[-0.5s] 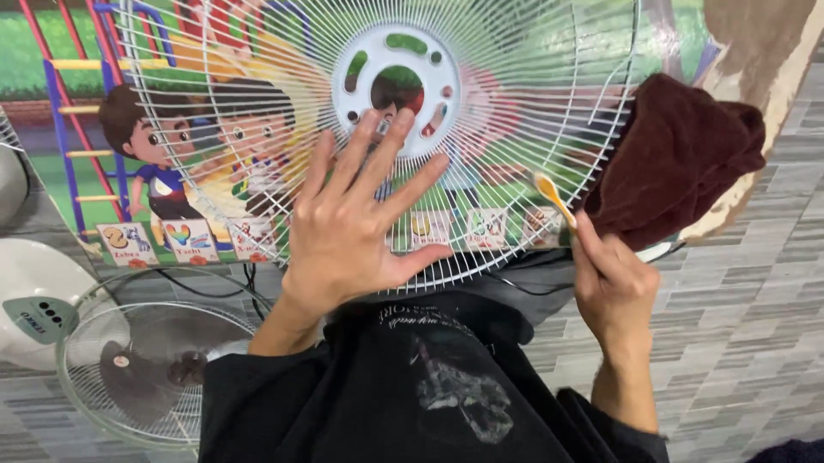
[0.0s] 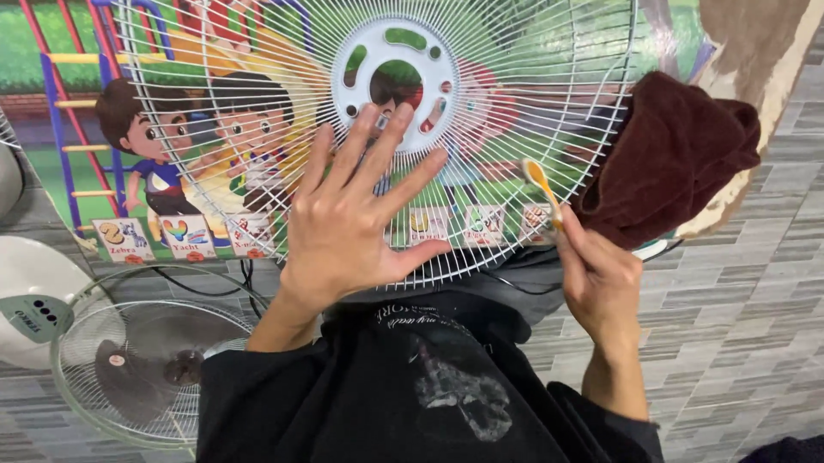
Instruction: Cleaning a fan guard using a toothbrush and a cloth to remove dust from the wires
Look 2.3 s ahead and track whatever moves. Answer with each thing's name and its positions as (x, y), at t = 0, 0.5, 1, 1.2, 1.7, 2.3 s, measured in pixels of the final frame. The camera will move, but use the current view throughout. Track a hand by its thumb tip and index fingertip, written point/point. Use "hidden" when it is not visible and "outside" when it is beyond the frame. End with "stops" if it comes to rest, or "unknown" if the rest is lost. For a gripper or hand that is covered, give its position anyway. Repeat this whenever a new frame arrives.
yellow and white toothbrush: (547, 192) (552, 210) (559, 200) (560, 192) (569, 193) (574, 185)
right hand: (565, 241)/(564, 215) (573, 239)/(570, 223) (580, 236)/(579, 208) (588, 235)/(586, 208) (594, 226)/(590, 199) (606, 219)/(596, 195)

